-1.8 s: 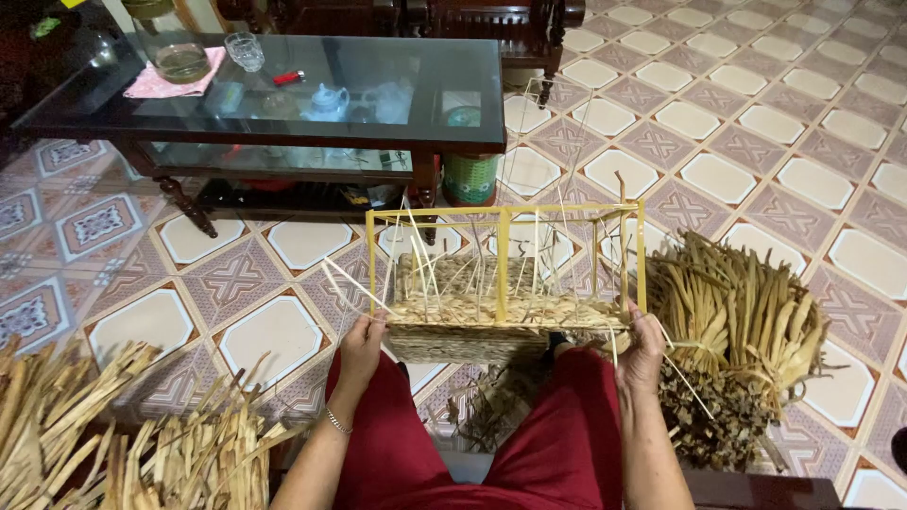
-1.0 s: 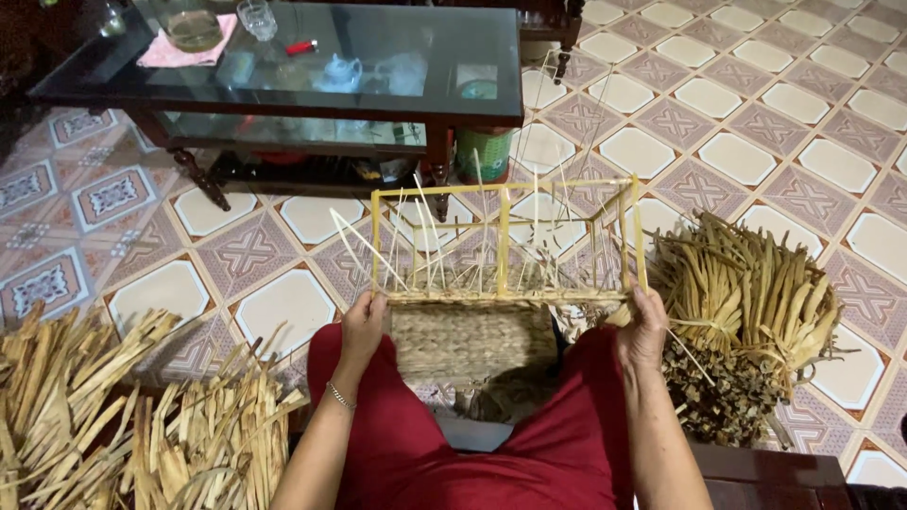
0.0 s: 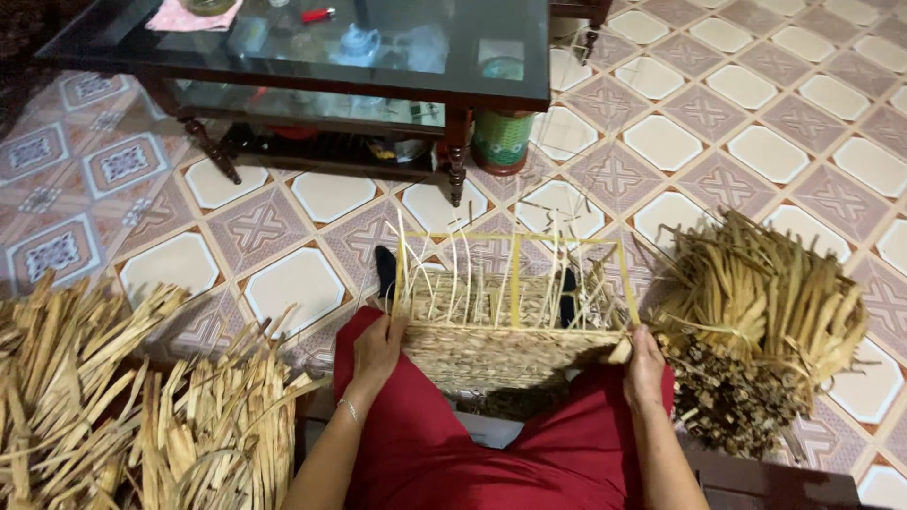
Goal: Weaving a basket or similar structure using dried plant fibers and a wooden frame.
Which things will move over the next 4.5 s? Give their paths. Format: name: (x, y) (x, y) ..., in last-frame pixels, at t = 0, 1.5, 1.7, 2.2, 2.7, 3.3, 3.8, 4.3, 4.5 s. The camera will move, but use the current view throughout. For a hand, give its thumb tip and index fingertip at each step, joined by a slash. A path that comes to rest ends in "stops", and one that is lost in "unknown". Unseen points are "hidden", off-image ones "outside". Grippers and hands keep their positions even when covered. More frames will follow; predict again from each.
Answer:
partly woven basket with yellow frame: (510, 315) (494, 311) (494, 311) (494, 311) (494, 311) (494, 311) (495, 301) stops
dried plant fiber strip: hidden hidden hidden (353, 428) (417, 374) (515, 299) (423, 340) (411, 332) (411, 332)
left hand: (403, 319)/(395, 334) (189, 430)/(161, 408) (299, 400)/(298, 411) (365, 388)/(372, 384) (379, 482)/(364, 451) (349, 377)/(354, 367) (400, 326)/(408, 320) (387, 311)/(392, 311) (358, 315)/(360, 311)
right hand: (642, 329)/(629, 323) (632, 368)/(660, 358) (590, 368)/(605, 356) (430, 417)/(419, 395) (441, 339)/(444, 349) (511, 308)/(507, 304) (422, 327)/(405, 303) (401, 344)/(396, 318) (438, 352)/(428, 333)

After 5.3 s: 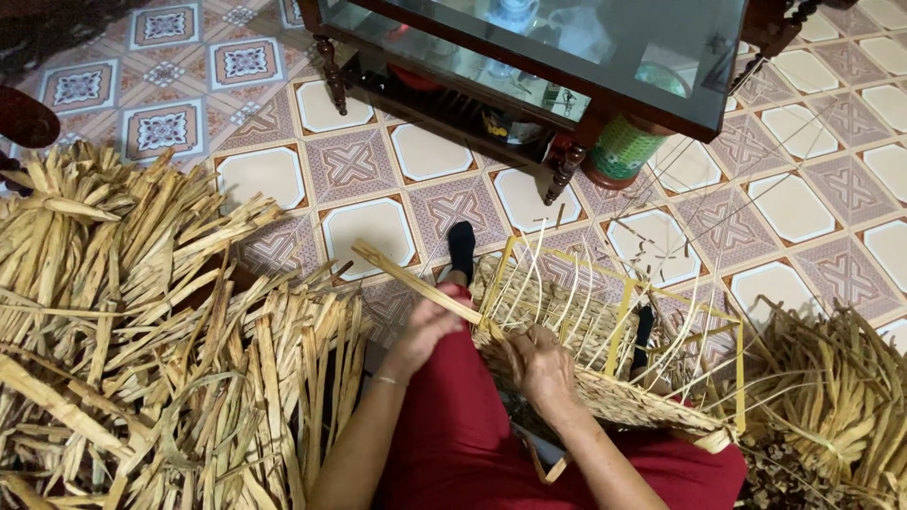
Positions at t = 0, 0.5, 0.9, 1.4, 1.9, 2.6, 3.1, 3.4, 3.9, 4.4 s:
dried plant fiber strip: (475, 317) (510, 331) (513, 350) (513, 353) (507, 313) (504, 314) (509, 316) (516, 349) (518, 366) (555, 364)
left hand: (441, 296)/(447, 287) (495, 325)/(497, 322) (501, 326)/(504, 322) (510, 333)/(510, 318) (496, 321)/(498, 319) (495, 327)/(497, 304) (498, 311)/(495, 308) (508, 341)/(508, 332) (500, 317)/(495, 313) (500, 333)/(522, 329)
right hand: (507, 336)/(510, 333) (529, 335)/(541, 305) (577, 331)/(534, 308) (545, 314)/(544, 300) (509, 319)/(510, 317) (507, 326)/(501, 323) (503, 354)/(491, 342) (527, 329)/(526, 326) (522, 375)/(518, 374) (595, 389)/(587, 373)

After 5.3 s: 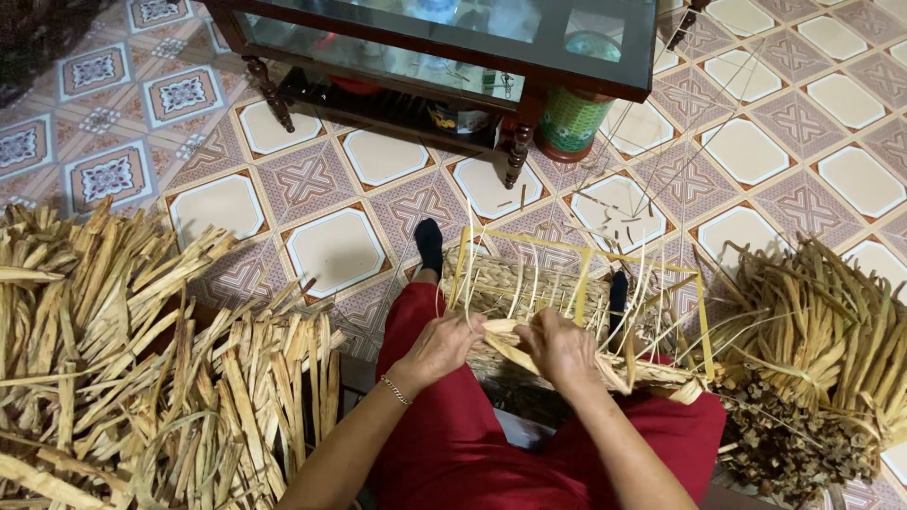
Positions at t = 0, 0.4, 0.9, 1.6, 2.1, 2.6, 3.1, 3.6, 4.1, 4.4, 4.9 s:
dried plant fiber strip: (513, 344) (520, 355) (534, 344) (526, 341) (527, 349) (572, 365) (561, 350) (544, 346) (536, 350) (543, 356) (552, 335)
left hand: (481, 329)/(479, 330) (488, 312)/(489, 276) (479, 342)/(504, 324) (505, 339)/(506, 335) (512, 314)/(502, 312) (500, 311)/(516, 304) (524, 369)/(521, 348) (522, 347)/(521, 340) (517, 317)/(509, 316) (521, 314)/(519, 295) (529, 358)/(550, 334)
right hand: (520, 324)/(541, 332) (534, 372)/(534, 350) (553, 359)/(567, 343) (533, 343)/(561, 338) (540, 359)/(556, 364) (660, 406)/(673, 405) (614, 337)/(628, 344) (548, 348)/(569, 351) (549, 352)/(562, 360) (563, 374)/(564, 360) (553, 342)/(571, 334)

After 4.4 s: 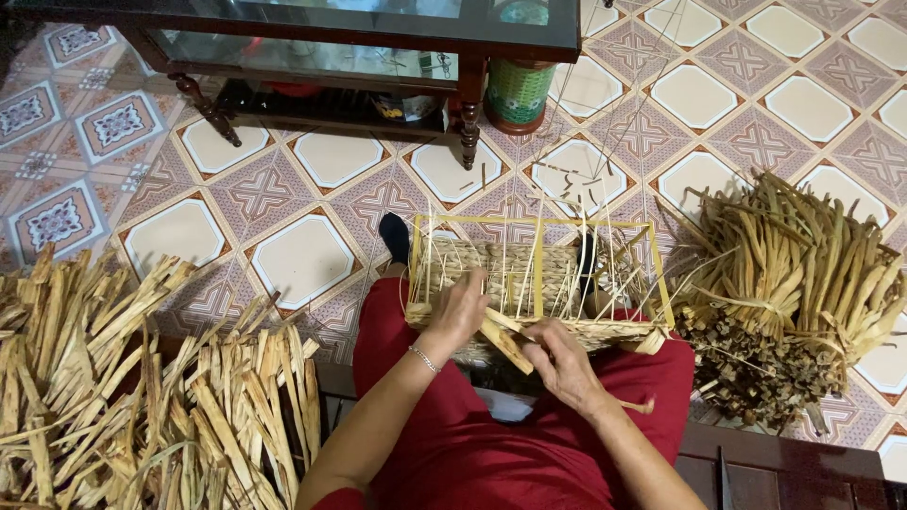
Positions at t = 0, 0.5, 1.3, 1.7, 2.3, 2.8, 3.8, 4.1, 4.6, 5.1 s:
dried plant fiber strip: (507, 334) (509, 313) (507, 316) (510, 314) (519, 323) (530, 324) (526, 323) (527, 328) (532, 322) (558, 388)
left hand: (484, 298)/(478, 279) (492, 339)/(509, 312) (497, 324)/(500, 305) (495, 324)/(493, 327) (490, 301)/(496, 303) (499, 316)/(515, 301) (507, 313)/(503, 318) (507, 292)/(506, 292) (511, 326)/(526, 308) (514, 301)/(513, 304)
right hand: (525, 348)/(526, 335) (509, 320)/(524, 308) (513, 321)/(508, 315) (513, 314)/(531, 305) (527, 333)/(530, 332) (560, 335)/(566, 334) (531, 308)/(552, 310) (540, 334)/(546, 330) (534, 324)/(546, 321) (541, 304)/(537, 300)

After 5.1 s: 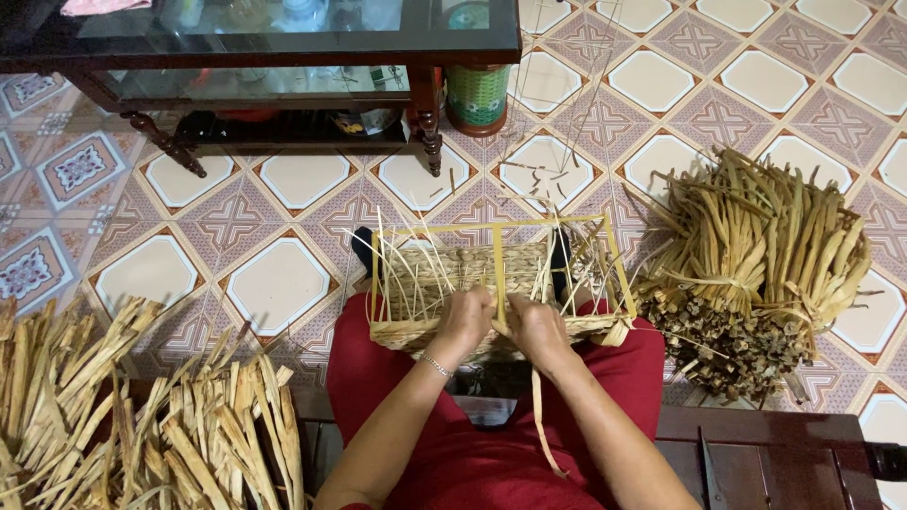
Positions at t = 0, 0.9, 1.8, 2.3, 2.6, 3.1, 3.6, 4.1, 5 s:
dried plant fiber strip: (536, 390) (570, 395) (565, 396) (566, 449) (556, 440) (564, 370) (496, 403) (540, 341) (543, 311)
dried plant fiber strip: hidden hidden (274, 407) (357, 377) (461, 392) (675, 366) (631, 358) (629, 339) (631, 368)
left hand: (486, 307)/(485, 310) (474, 332)/(491, 314) (310, 432)/(293, 440) (366, 395)/(358, 393) (470, 388)/(461, 368) (498, 336)/(517, 326) (498, 331)/(500, 327) (508, 312)/(507, 312) (526, 318)/(528, 304)
right hand: (512, 307)/(509, 303) (509, 315)/(515, 317) (511, 320)/(516, 316) (488, 337)/(488, 328) (522, 329)/(511, 332) (774, 300)/(753, 301) (533, 314)/(536, 315) (528, 307)/(533, 301) (542, 311)/(540, 299)

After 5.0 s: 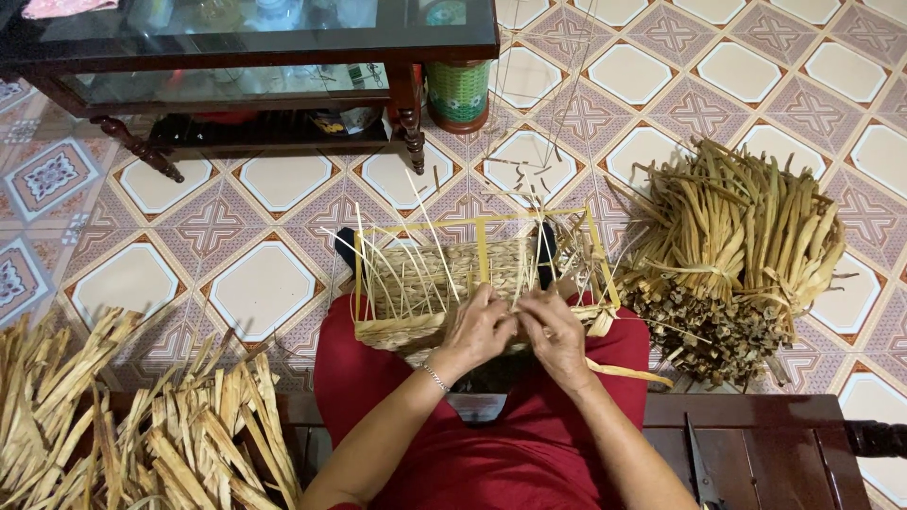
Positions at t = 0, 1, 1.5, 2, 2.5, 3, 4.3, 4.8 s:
dried plant fiber strip: (522, 315) (546, 347) (643, 336) (546, 329) (541, 330) (544, 317) (558, 329) (565, 308)
dried plant fiber strip: (609, 370) (593, 331) (539, 322) (659, 338) (622, 350) (565, 323) (562, 311) (572, 336)
left hand: (506, 322)/(507, 307) (500, 304)/(513, 295) (523, 343)/(535, 320) (519, 316)/(513, 310) (519, 295)/(513, 298) (517, 299)/(520, 284) (526, 306)/(532, 307) (538, 318)/(529, 316)
right hand: (520, 315)/(517, 303) (554, 373)/(570, 319) (551, 324)/(556, 318) (554, 321)/(567, 313) (543, 323)/(556, 328) (560, 331)/(567, 320) (579, 312)/(582, 308) (588, 307)/(596, 303)

